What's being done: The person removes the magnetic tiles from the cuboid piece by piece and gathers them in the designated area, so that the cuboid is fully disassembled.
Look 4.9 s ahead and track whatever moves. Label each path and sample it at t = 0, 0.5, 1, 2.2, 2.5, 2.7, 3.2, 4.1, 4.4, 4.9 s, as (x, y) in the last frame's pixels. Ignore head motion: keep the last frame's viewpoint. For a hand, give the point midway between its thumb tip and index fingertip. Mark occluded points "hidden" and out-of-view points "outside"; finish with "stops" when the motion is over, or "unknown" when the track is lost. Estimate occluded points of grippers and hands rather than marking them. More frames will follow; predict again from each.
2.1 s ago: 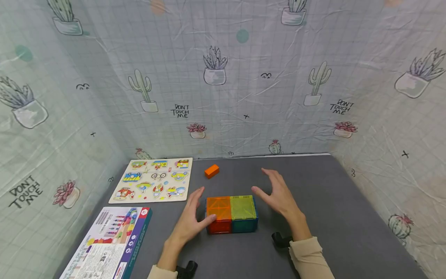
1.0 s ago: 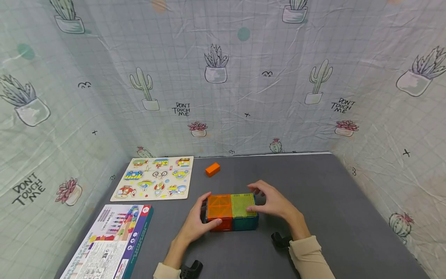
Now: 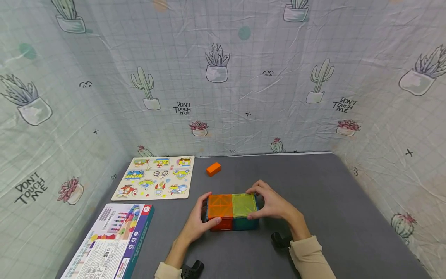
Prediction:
yellow-green square magnetic tile: (245, 205) (244, 205) (245, 206) (245, 205) (245, 204) (245, 204) (244, 203) (243, 201) (244, 198) (244, 189)
right hand: (245, 206) (245, 207) (245, 207) (247, 207) (247, 206) (247, 206) (248, 203) (251, 204) (251, 200) (252, 188)

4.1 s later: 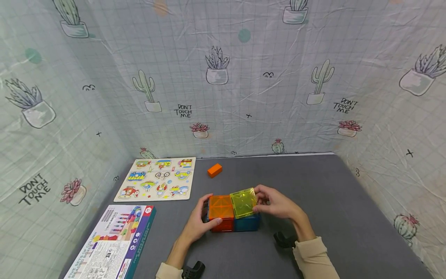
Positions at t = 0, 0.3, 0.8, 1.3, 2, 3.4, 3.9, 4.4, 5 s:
yellow-green square magnetic tile: (244, 202) (244, 199) (244, 190) (253, 174) (265, 164) (275, 167) stops
right hand: (251, 205) (251, 201) (252, 189) (261, 175) (272, 164) (280, 169) (281, 169) (282, 168) (281, 161)

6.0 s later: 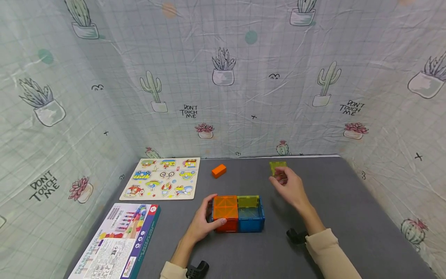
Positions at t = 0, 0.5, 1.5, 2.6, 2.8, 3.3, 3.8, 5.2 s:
right hand: (272, 174) (264, 190) (258, 203) (258, 204) (257, 206) (262, 204) (266, 204) (269, 210)

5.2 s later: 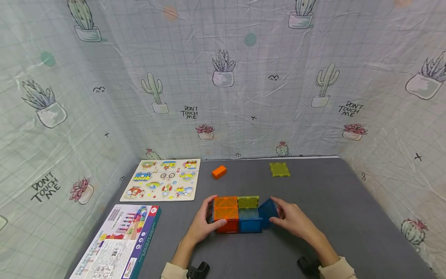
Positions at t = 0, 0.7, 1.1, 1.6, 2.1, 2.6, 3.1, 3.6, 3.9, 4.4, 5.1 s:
blue square magnetic tile: (268, 212) (269, 208) (270, 206) (274, 194) (279, 183) (289, 174) (297, 170) stops
right hand: (269, 210) (274, 205) (276, 201) (281, 192) (287, 183) (298, 175) (305, 170) (308, 169) (308, 170) (306, 173) (305, 173)

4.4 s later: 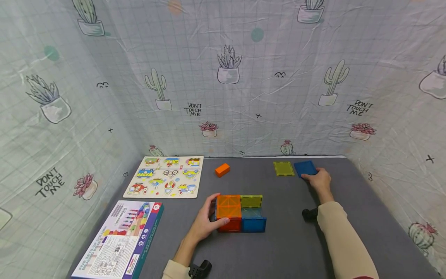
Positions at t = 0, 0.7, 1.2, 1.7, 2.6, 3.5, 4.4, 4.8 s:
right hand: (311, 173) (310, 173) (312, 171) (313, 169) (301, 167) (278, 186) (255, 216) (255, 222)

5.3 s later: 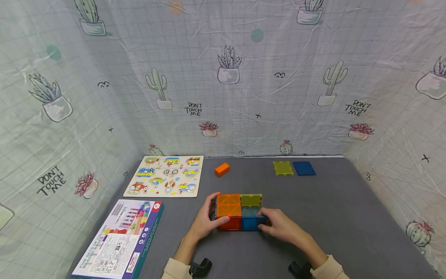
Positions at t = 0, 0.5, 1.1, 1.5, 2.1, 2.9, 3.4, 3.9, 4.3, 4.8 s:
blue square magnetic tile: (254, 223) (254, 224) (254, 225) (254, 226) (259, 220) (266, 203) (274, 186) (296, 171) (307, 166) (318, 162)
right hand: (256, 225) (256, 226) (259, 228) (259, 228) (262, 222) (271, 208) (281, 192) (302, 174) (310, 171) (323, 165)

